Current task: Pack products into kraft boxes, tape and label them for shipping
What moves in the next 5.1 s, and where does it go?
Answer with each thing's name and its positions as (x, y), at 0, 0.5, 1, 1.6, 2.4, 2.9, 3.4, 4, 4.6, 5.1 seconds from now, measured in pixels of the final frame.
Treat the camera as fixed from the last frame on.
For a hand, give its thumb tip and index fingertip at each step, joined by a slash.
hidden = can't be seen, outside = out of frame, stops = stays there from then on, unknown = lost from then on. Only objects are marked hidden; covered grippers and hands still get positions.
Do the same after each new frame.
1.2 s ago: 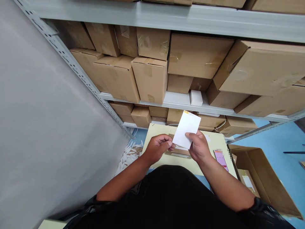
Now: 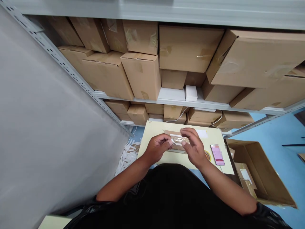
white shipping label: (177, 138) (175, 142) (175, 148) (177, 142) (164, 131) (168, 134) (178, 136) (177, 132) (178, 138) (176, 138)
left hand: (174, 141)/(171, 144) (176, 142)/(174, 145) (173, 145)/(173, 147) (156, 155)/(156, 155) unknown
right hand: (181, 140)/(181, 131) (175, 148)/(173, 140) (175, 142)/(175, 142) (183, 134)/(183, 136) (169, 136)/(170, 137) (180, 137)/(179, 139) (186, 137)/(187, 137) (186, 134)/(187, 133) (187, 142)/(184, 139) (182, 142)/(182, 138)

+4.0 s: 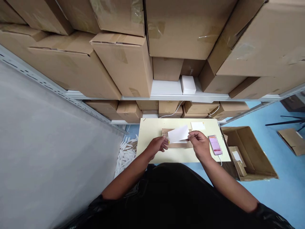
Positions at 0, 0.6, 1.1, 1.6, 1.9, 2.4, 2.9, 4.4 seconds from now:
white shipping label: (178, 134) (177, 136) (176, 137) (177, 137) (177, 135) (188, 129) (246, 137) hidden
taped kraft shipping box: (177, 141) (177, 141) (177, 141) (173, 138) (172, 136) (184, 129) (240, 137) (276, 171)
left hand: (166, 137)/(167, 142) (170, 136)/(168, 140) (169, 138)/(170, 135) (166, 140)/(161, 136) (167, 140)/(165, 138) (173, 131)/(173, 129) (234, 130)/(228, 127) (229, 138)/(222, 139)
right hand: (188, 135)/(189, 134) (187, 139)/(184, 136) (183, 140)/(181, 135) (192, 140)/(192, 135) (192, 141)/(190, 138) (206, 140)/(202, 136) (262, 156)/(254, 151) (265, 148)/(260, 149)

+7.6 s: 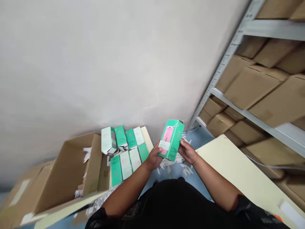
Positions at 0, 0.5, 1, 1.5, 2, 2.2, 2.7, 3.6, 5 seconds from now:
green and white product box: (171, 139) (229, 171) (279, 197) (275, 193) (273, 189) (272, 193) (279, 196) (274, 190) hidden
pink bottle: hidden hidden hidden hidden (275, 192) (275, 192) (280, 197) outside outside
left hand: (163, 147)/(168, 140) (210, 166)/(208, 168) (282, 197)/(270, 187) (270, 187)/(266, 181) (270, 192)/(272, 183) (265, 186)/(269, 185) (269, 192)/(270, 193) (301, 176)/outside outside
right hand: (180, 141)/(173, 139) (234, 173)/(234, 170) (260, 195)/(272, 196) (267, 196)/(273, 194) (278, 199)/(271, 195) (278, 201)/(276, 200) (277, 206)/(274, 199) (259, 194)/(273, 190) outside

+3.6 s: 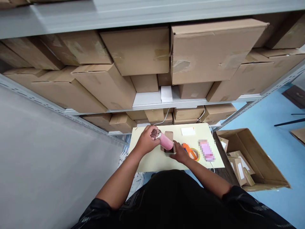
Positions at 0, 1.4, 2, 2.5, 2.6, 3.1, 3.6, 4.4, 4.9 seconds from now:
pink bottle: (163, 139) (167, 154) (176, 149) (186, 148) (189, 148) (190, 146) (174, 158) (164, 163) (163, 159)
left hand: (157, 139)/(158, 131) (163, 154)/(174, 145) (169, 154)/(177, 146) (182, 159)/(181, 145) (182, 158)/(183, 146) (183, 154)/(185, 146) (170, 168)/(176, 155) (162, 174)/(168, 157) (160, 174)/(165, 156)
right hand: (170, 155)/(172, 142) (173, 145)/(167, 139) (183, 141)/(175, 132) (190, 140)/(184, 131) (194, 141)/(184, 134) (196, 137)/(186, 134) (179, 149)/(175, 141) (166, 158)/(171, 144) (163, 156)/(173, 143)

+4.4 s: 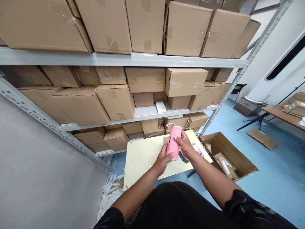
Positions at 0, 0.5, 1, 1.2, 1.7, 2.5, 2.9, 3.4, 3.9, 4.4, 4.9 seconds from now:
green and white product box: (166, 142) (166, 142) (166, 142) (166, 142) (166, 142) (166, 142) (168, 150) (168, 152) (169, 150) stops
pink bottle: (174, 142) (172, 141) (171, 140) (174, 138) (174, 141) (174, 145) (182, 142) (172, 146) (171, 149) (171, 150) hidden
left hand: (173, 152)/(173, 145) (172, 153)/(171, 144) (163, 145)/(173, 144) (164, 144)/(173, 141) (168, 145)/(176, 149) (177, 159)/(171, 147) (167, 156)/(166, 145) (166, 157)/(166, 147) (167, 156)/(166, 147) (168, 153)/(167, 149) (167, 146)/(165, 139)
right hand: (175, 136)/(175, 131) (173, 137)/(176, 131) (173, 134)/(175, 132) (174, 131)/(178, 132) (175, 131)/(174, 136) (175, 139)/(178, 133) (184, 136)/(188, 130) (171, 150)/(172, 143) (171, 153)/(170, 145) (177, 155)/(176, 147) (176, 155)/(172, 151)

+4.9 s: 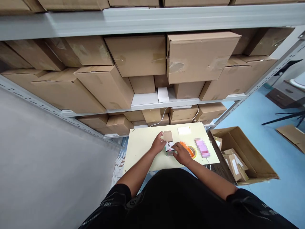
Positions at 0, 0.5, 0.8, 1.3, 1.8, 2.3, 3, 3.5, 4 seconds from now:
green and white product box: (170, 146) (171, 147) (171, 147) (171, 147) (170, 148) (169, 149) (140, 138) (135, 132) (138, 131)
left hand: (165, 142)/(164, 134) (169, 153)/(171, 147) (169, 151)/(171, 147) (170, 150)/(171, 148) (167, 153)/(171, 149) (167, 159)/(165, 148) (141, 143)/(138, 138) (132, 139)/(131, 133) (141, 156)/(141, 155)
right hand: (174, 153)/(171, 149) (176, 153)/(176, 149) (176, 154)/(175, 149) (175, 157)/(175, 151) (175, 156)/(173, 150) (172, 160)/(172, 151) (143, 146)/(144, 139) (136, 139)/(139, 134) (160, 156)/(162, 153)

